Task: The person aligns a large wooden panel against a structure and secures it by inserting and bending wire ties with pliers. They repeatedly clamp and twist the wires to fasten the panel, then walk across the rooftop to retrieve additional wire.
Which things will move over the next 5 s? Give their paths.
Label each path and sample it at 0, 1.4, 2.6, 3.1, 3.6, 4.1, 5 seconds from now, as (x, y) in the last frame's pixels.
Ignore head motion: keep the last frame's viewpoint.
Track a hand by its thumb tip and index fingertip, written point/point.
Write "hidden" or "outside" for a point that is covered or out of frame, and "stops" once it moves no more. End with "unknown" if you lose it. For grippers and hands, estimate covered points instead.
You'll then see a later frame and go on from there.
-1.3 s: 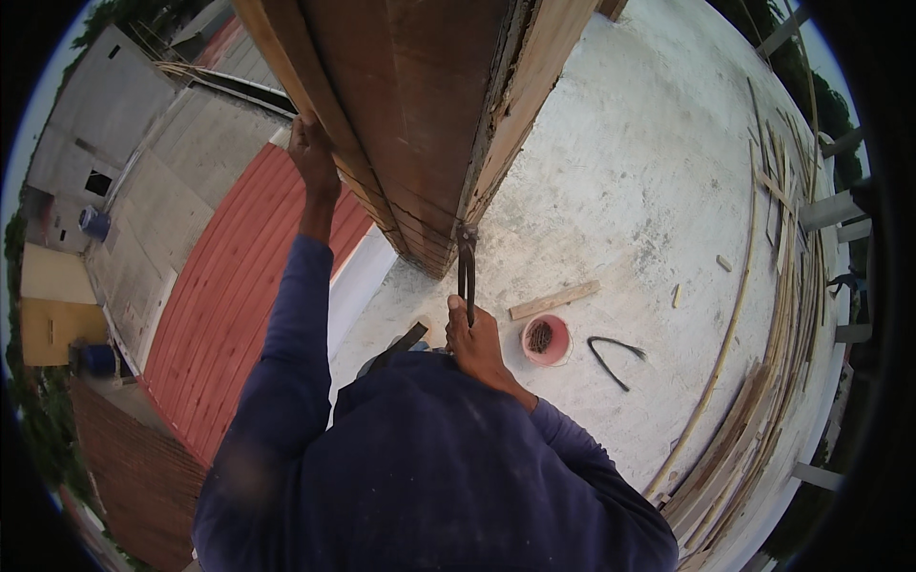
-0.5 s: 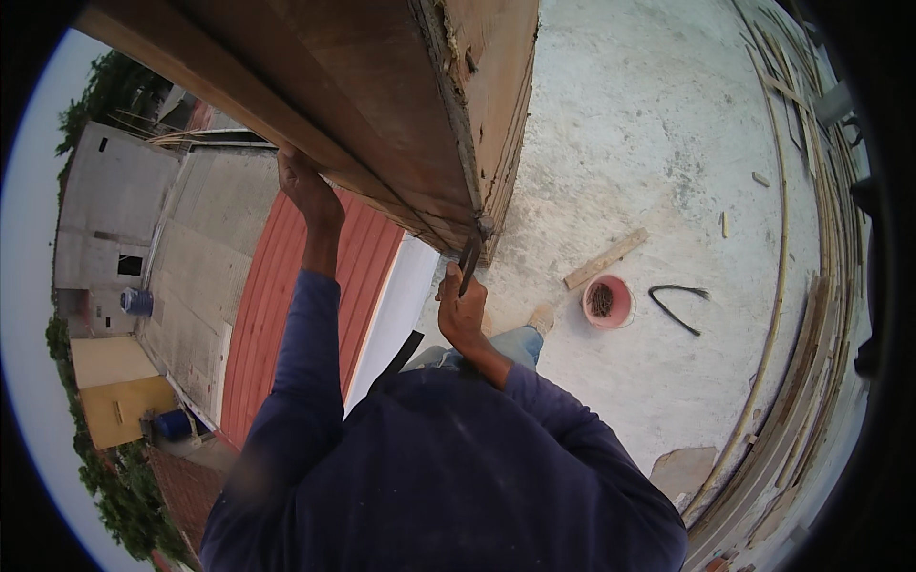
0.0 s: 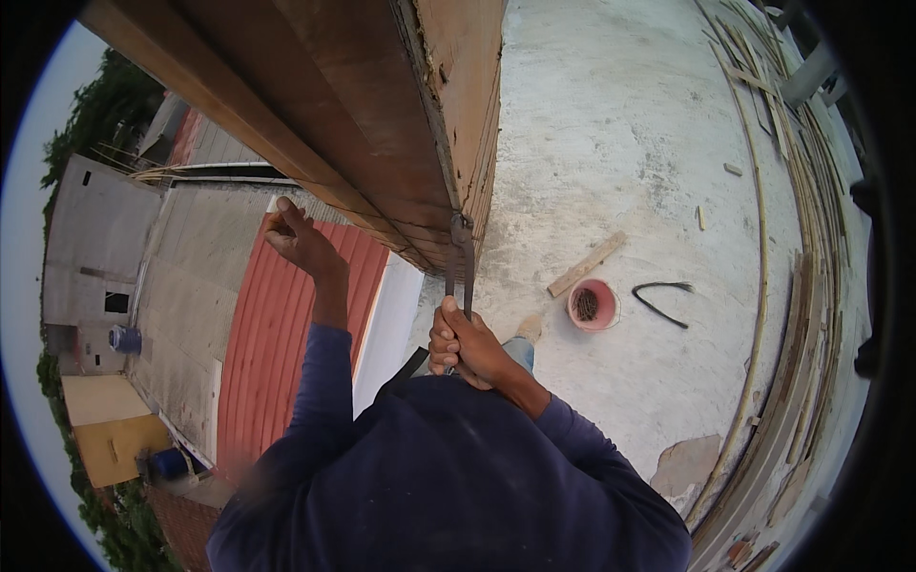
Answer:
steel pincer pliers: (459, 279) (473, 266) (496, 273) (501, 276) (513, 282) (517, 262) (472, 261)
twisted wire tie: (454, 214) (456, 237) (482, 225) (481, 219) (478, 217) (488, 215) (450, 229)
left hand: (285, 202)/(303, 210) (504, 272)/(504, 279) (513, 287)/(516, 277) (493, 281)/(541, 279) (526, 226)/(518, 274) (546, 240)/(530, 275) (508, 256)/(492, 276)
right hand: (453, 295)/(451, 335) (474, 303)/(476, 290) (496, 307)/(492, 293) (499, 307)/(498, 323) (511, 342)/(537, 315) (528, 303)/(533, 298) (485, 301)/(490, 284)

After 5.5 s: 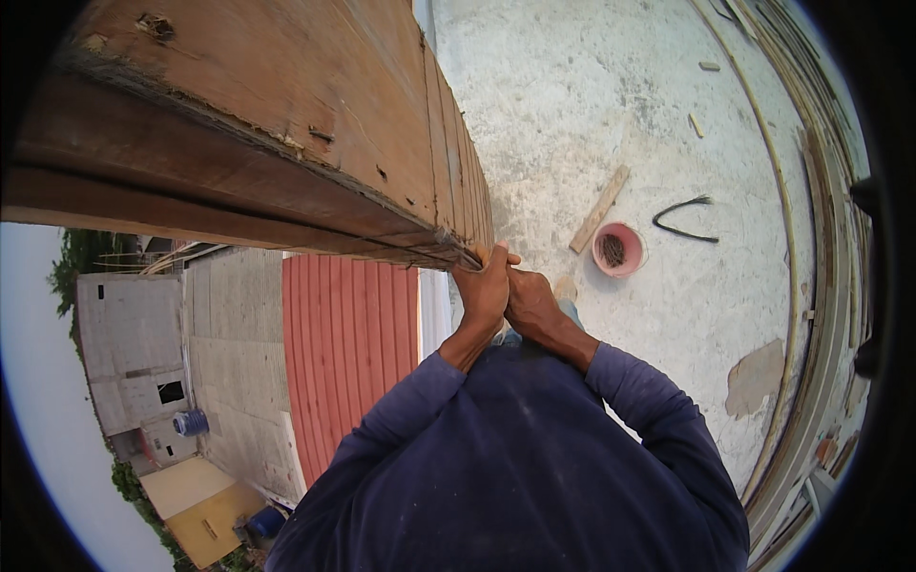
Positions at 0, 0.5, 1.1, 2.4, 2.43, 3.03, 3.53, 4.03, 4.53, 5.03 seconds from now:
steel pincer pliers: (474, 259) (473, 252) (481, 279) (495, 274) (495, 272) (506, 267) (486, 288) (523, 257) (500, 267) (509, 267)
twisted wire tie: (441, 236) (440, 227) (438, 220) (445, 220) (445, 220) (451, 227) (443, 245) (455, 222) stops
left hand: (502, 243)/(499, 262) (503, 239)/(499, 256) (456, 264)/(476, 267) (361, 224)/(372, 223) (365, 223)/(377, 222) (347, 227)/(345, 234) (246, 227)/(258, 221) (239, 230)/(262, 220) (251, 235)/(274, 210) (302, 277)/(327, 271)
right hand: (498, 290)/(496, 270) (497, 285)/(496, 266) (473, 296)/(493, 325) (495, 292)/(505, 309) (495, 292)/(506, 309) (512, 287)/(498, 279) (503, 326)/(489, 291) (536, 291)/(522, 251) (515, 297)/(499, 271) (517, 277)/(498, 287)

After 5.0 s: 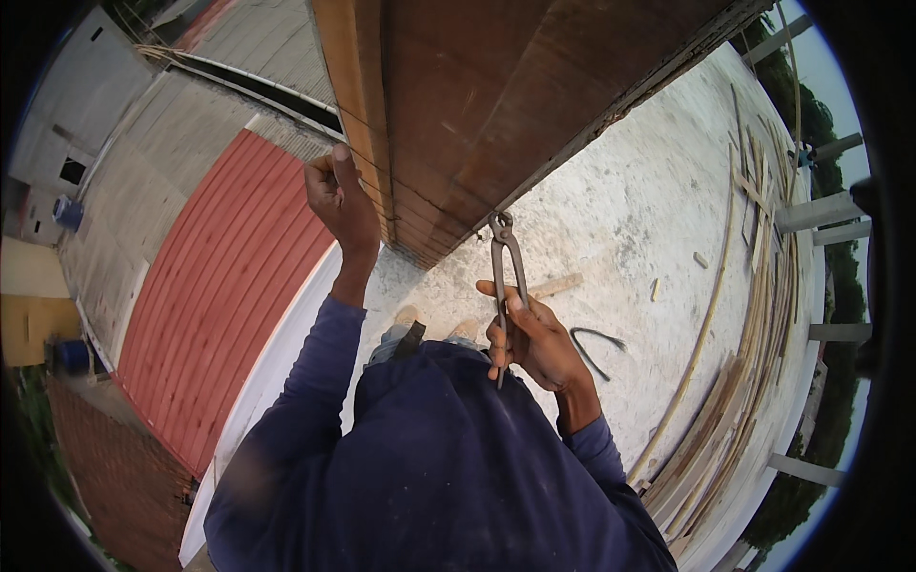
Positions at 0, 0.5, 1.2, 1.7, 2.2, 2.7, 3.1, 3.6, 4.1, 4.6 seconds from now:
steel pincer pliers: (508, 283) (530, 287) (510, 274) (495, 270) (501, 271) (501, 279) (499, 275) (503, 278) (482, 301) (501, 292)
left hand: (336, 151)/(351, 165) (562, 255)/(560, 293) (551, 273)/(521, 292) (534, 273)/(508, 290) (544, 275)/(509, 293) (483, 255)/(468, 257) (468, 221)/(451, 214) (360, 129)/(345, 126) (323, 143)/(314, 144) (332, 154)/(327, 159)
right hand: (514, 295)/(482, 292) (515, 326)/(522, 319) (507, 310)/(514, 302) (488, 306)/(496, 299) (498, 306)/(505, 301) (490, 301)/(487, 334) (496, 298)/(494, 281) (502, 302)/(506, 317) (485, 322)/(486, 335) (496, 306)/(494, 321)

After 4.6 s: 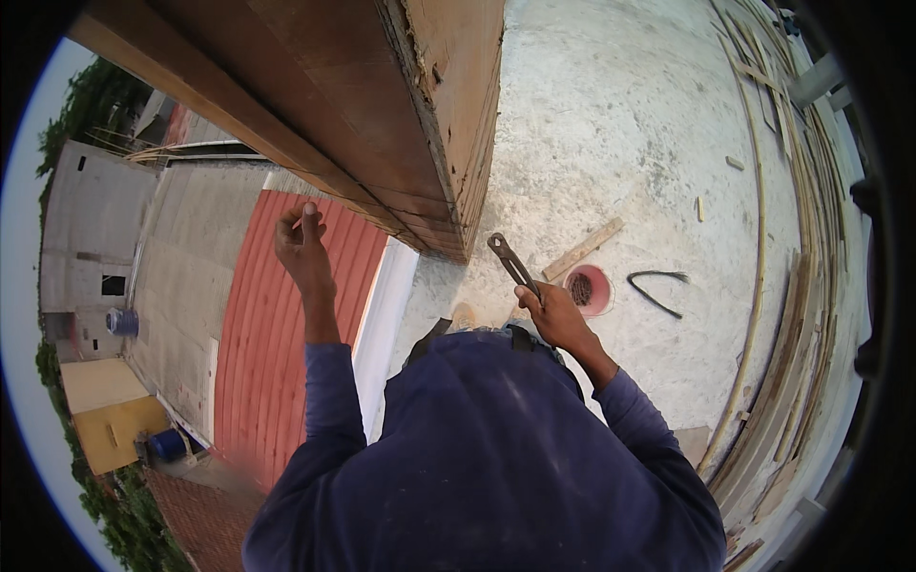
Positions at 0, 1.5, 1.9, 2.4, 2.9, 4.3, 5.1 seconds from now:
steel pincer pliers: (518, 270) (576, 372) (549, 395) (501, 434) (486, 450) (498, 508) outside
left hand: (307, 204)/(307, 209) (280, 213)/(300, 203) (431, 305)/(425, 315) (557, 352)/(541, 357) (545, 517)/(542, 506) outside outside
right hand: (516, 286)/(523, 300) (563, 369)/(561, 384) (537, 386)/(533, 401) (491, 426)/(480, 432) (481, 438)/(473, 435) (501, 503)/(494, 498) outside

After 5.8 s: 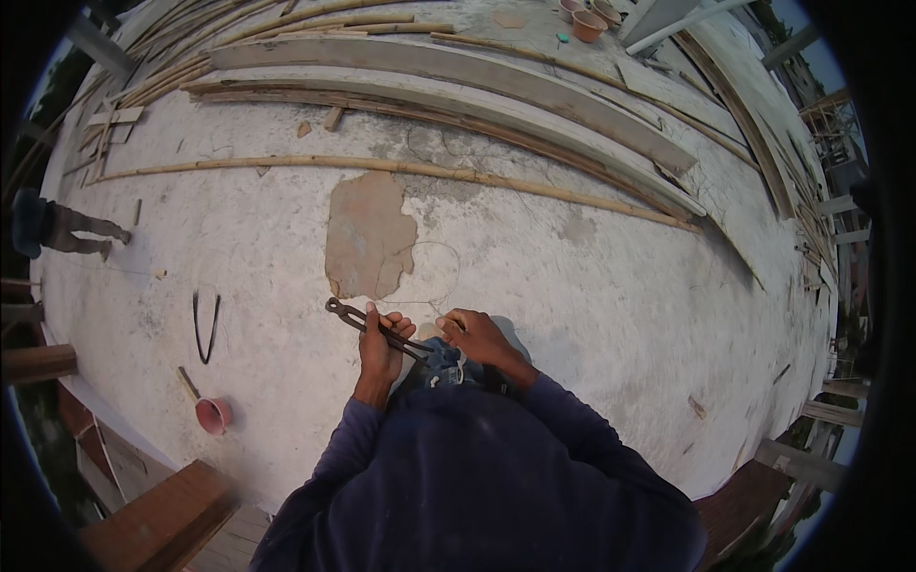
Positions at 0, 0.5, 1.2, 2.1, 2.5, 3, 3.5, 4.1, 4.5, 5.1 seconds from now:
steel pincer pliers: (375, 327) (364, 381) (477, 389) (455, 396) (406, 385) (372, 403) (380, 343) (363, 378) (368, 411) (355, 467)
tangled bunch of thin wire: (494, 154) (494, 154) (477, 161) (500, 177) (527, 199) (531, 208) (561, 229) (555, 301) (552, 351) (539, 434)
left hand: (366, 305)/(385, 322) (371, 368)/(374, 395) (482, 381)/(495, 395) (460, 384)/(471, 407) (413, 379)/(424, 399) (379, 391)/(383, 411) (387, 341)/(382, 357) (372, 376)/(372, 397) (378, 409)/(378, 428) (360, 459)/(366, 473)
right hand: (439, 321)/(445, 330) (473, 247)/(480, 252) (465, 201)/(469, 188) (475, 236)/(479, 230) (517, 242)/(529, 245) (508, 274)/(527, 271) (571, 257)/(575, 282) (546, 383)/(553, 402) (533, 457)/(538, 467) (506, 569)/(513, 569)

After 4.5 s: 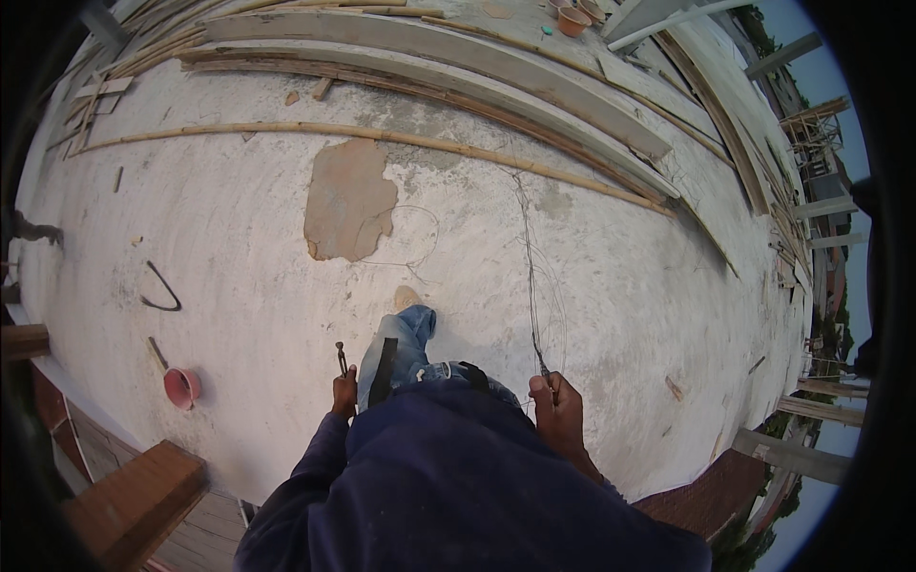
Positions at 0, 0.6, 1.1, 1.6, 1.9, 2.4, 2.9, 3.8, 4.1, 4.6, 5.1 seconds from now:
steel pincer pliers: (343, 368) (329, 433) (313, 504) (330, 554) (305, 531) (262, 533) (221, 533) (257, 545) (262, 530) (236, 502) (186, 486)
tangled bunch of thin wire: (535, 293) (518, 414) (360, 436) (194, 454) (196, 385) (207, 319) (185, 352) stops
single curved strand of thin wire: (437, 235) (437, 235) (437, 235) (437, 235) (437, 235) (437, 235) (437, 235) (262, 401) (250, 424) (175, 440) (154, 431)
left hand: (354, 365)/(353, 386) (334, 424)/(339, 441) (315, 502)/(332, 507) (319, 548)/(331, 549) (299, 528)/(317, 533) (258, 528)/(277, 536) (219, 525)/(229, 537) (258, 536)/(260, 544) (259, 526)/(266, 534) (232, 500)/(244, 504) (182, 484)/(184, 482)
right hand: (530, 381)/(533, 397) (503, 530)/(510, 532) (323, 530)/(342, 524) (200, 554)/(208, 543) (156, 427)/(166, 425) (157, 390)/(166, 371) (247, 473)/(258, 471) (262, 408)/(260, 407) (252, 426)/(251, 425) (177, 444)/(183, 446) (154, 433)/(163, 437)

